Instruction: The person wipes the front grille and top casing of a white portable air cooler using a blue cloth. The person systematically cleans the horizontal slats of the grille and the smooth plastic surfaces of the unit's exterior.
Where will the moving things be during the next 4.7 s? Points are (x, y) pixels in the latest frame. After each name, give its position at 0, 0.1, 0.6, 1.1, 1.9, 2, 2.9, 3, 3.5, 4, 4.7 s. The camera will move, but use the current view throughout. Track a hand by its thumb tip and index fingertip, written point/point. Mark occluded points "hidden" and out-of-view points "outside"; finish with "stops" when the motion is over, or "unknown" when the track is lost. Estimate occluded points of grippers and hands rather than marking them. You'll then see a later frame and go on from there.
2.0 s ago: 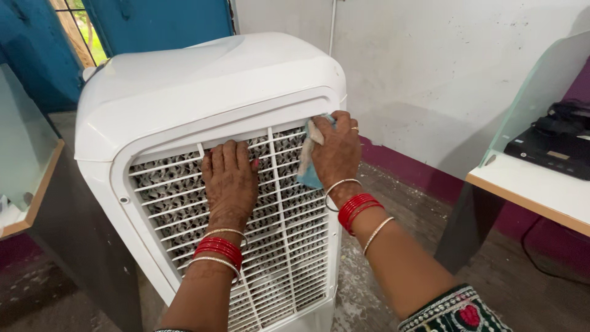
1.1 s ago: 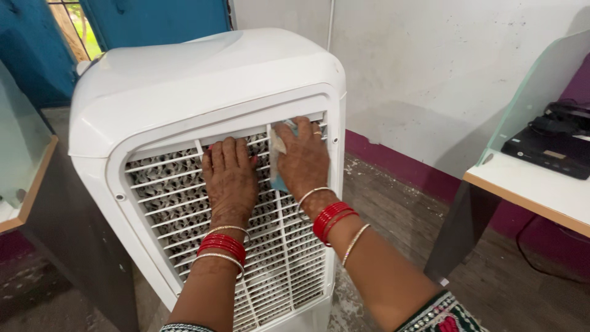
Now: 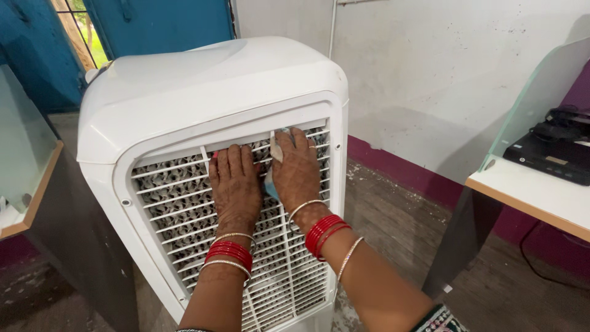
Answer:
blue and white cloth: (275, 161) (277, 164) (310, 154) (274, 162) (306, 153) (297, 157) (306, 167) (309, 168) (298, 163) (283, 160) (310, 153)
right hand: (276, 159)/(279, 132) (279, 158)/(281, 133) (312, 150)/(312, 127) (277, 156)/(279, 133) (308, 150)/(308, 130) (298, 152)/(297, 131) (304, 160)/(309, 142) (308, 160)/(314, 141) (298, 158)/(300, 146) (282, 170)/(279, 152) (304, 160)/(303, 146)

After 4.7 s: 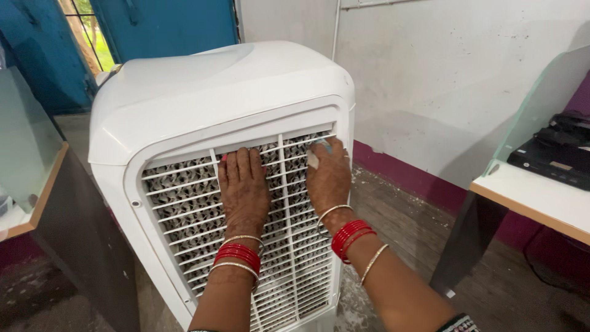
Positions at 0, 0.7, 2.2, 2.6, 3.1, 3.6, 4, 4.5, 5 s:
blue and white cloth: (316, 155) (318, 153) (336, 167) (332, 170) (323, 179) (301, 199) (294, 214) (309, 176) (314, 175)
white portable air cooler: (233, 183) (233, 183) (230, 184) (226, 184) (215, 188) (199, 196) (189, 204) (179, 207) (176, 202)
left hand: (263, 170)/(252, 148) (264, 169)/(254, 149) (269, 193)/(228, 158) (267, 196)/(223, 159) (249, 201)/(204, 163) (216, 208)/(167, 167) (201, 211)/(151, 173) (246, 205)/(218, 160) (249, 202)/(219, 164)
right hand: (310, 162)/(310, 148) (310, 159)/(321, 135) (326, 147)/(329, 155) (325, 150)/(328, 156) (313, 161)/(325, 155) (289, 183)/(311, 173) (285, 194)/(300, 186) (309, 148)/(298, 161) (301, 142)/(292, 153)

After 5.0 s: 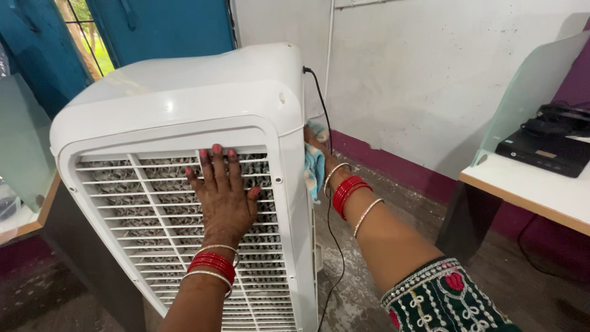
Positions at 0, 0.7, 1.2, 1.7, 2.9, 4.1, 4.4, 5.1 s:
blue and white cloth: (314, 161) (315, 160) (307, 151) (290, 161) (332, 137) (281, 142) (280, 141) (271, 138)
white portable air cooler: (194, 185) (197, 188) (199, 187) (202, 184) (228, 175) stops
left hand: (257, 184)/(230, 151) (257, 188)/(234, 156) (220, 188)/(193, 157) (191, 165)/(186, 157) (238, 160)/(240, 142) (245, 153)/(240, 143) stops
right hand: (302, 131)/(294, 142) (313, 130)/(314, 135) (291, 152)/(326, 124) (266, 159)/(306, 135) (316, 139)/(342, 118) (274, 151)/(277, 134) (276, 148)/(277, 134) (270, 147)/(270, 133)

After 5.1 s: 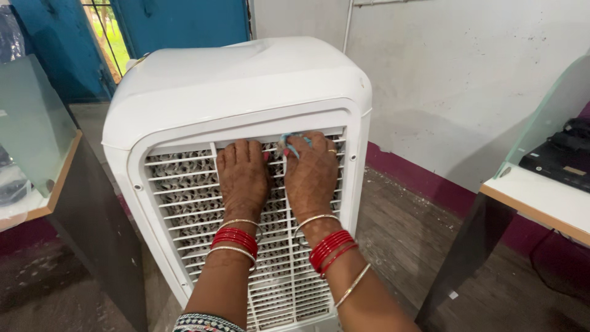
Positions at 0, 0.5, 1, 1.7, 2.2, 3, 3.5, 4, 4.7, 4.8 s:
blue and white cloth: (292, 144) (323, 142) (312, 142) (328, 143) (294, 144) (324, 144) (296, 144) (323, 142) stops
left hand: (265, 156)/(257, 148) (264, 158)/(257, 148) (263, 156)/(255, 148) (264, 157)/(255, 148) (264, 158)/(256, 151) (263, 157)/(255, 152) (272, 163)/(255, 150) (271, 163)/(254, 150) (283, 196)/(286, 161) (286, 196)/(288, 162)
right hand: (291, 155)/(292, 139) (318, 151)/(320, 138) (308, 154)/(308, 141) (326, 154)/(324, 143) (290, 160)/(289, 146) (322, 155)/(321, 143) (294, 161)/(290, 144) (320, 154)/(320, 141) stops

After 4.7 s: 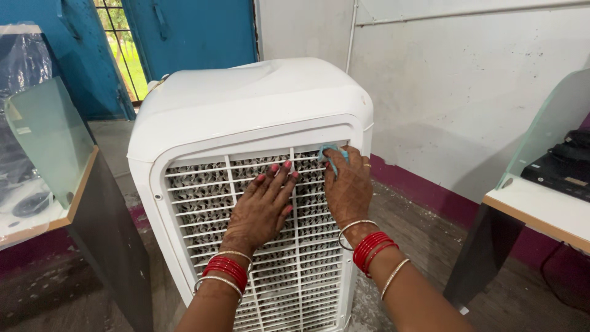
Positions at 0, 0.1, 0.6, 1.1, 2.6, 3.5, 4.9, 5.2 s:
blue and white cloth: (331, 155) (331, 154) (331, 155) (305, 155) (340, 151) (324, 155) (313, 170) (303, 172)
left hand: (292, 205)/(294, 173) (294, 206)/(296, 173) (286, 193)/(280, 157) (296, 200)/(282, 158) (304, 196)/(281, 159) (302, 196)/(280, 159) (298, 197)/(279, 161) (294, 199)/(279, 160)
right hand: (329, 166)/(328, 152) (329, 166)/(328, 153) (329, 167)/(328, 154) (303, 171)/(300, 155) (336, 165)/(336, 146) (316, 172)/(316, 155) (303, 179)/(306, 170) (296, 182)/(300, 169)

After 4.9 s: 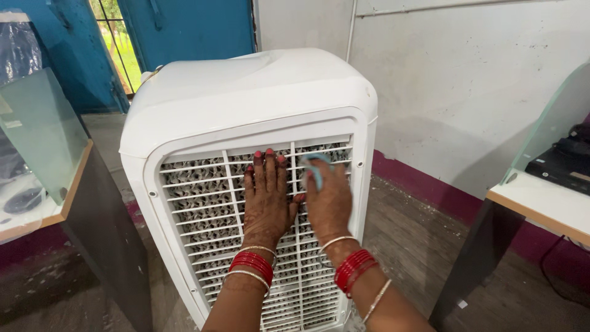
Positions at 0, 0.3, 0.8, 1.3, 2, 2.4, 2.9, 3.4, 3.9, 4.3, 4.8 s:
blue and white cloth: (314, 167) (304, 170) (337, 165) (310, 168) (338, 167) (321, 168) (312, 171) (331, 174) (310, 172) (337, 170) (361, 170)
right hand: (305, 176)/(308, 167) (298, 180)/(301, 166) (334, 172)/(335, 160) (300, 180)/(303, 166) (333, 177)/(335, 161) (310, 182)/(315, 164) (307, 185)/(308, 165) (324, 178)/(329, 160) (305, 182)/(307, 164) (333, 180)/(336, 161) (344, 156)/(368, 155)

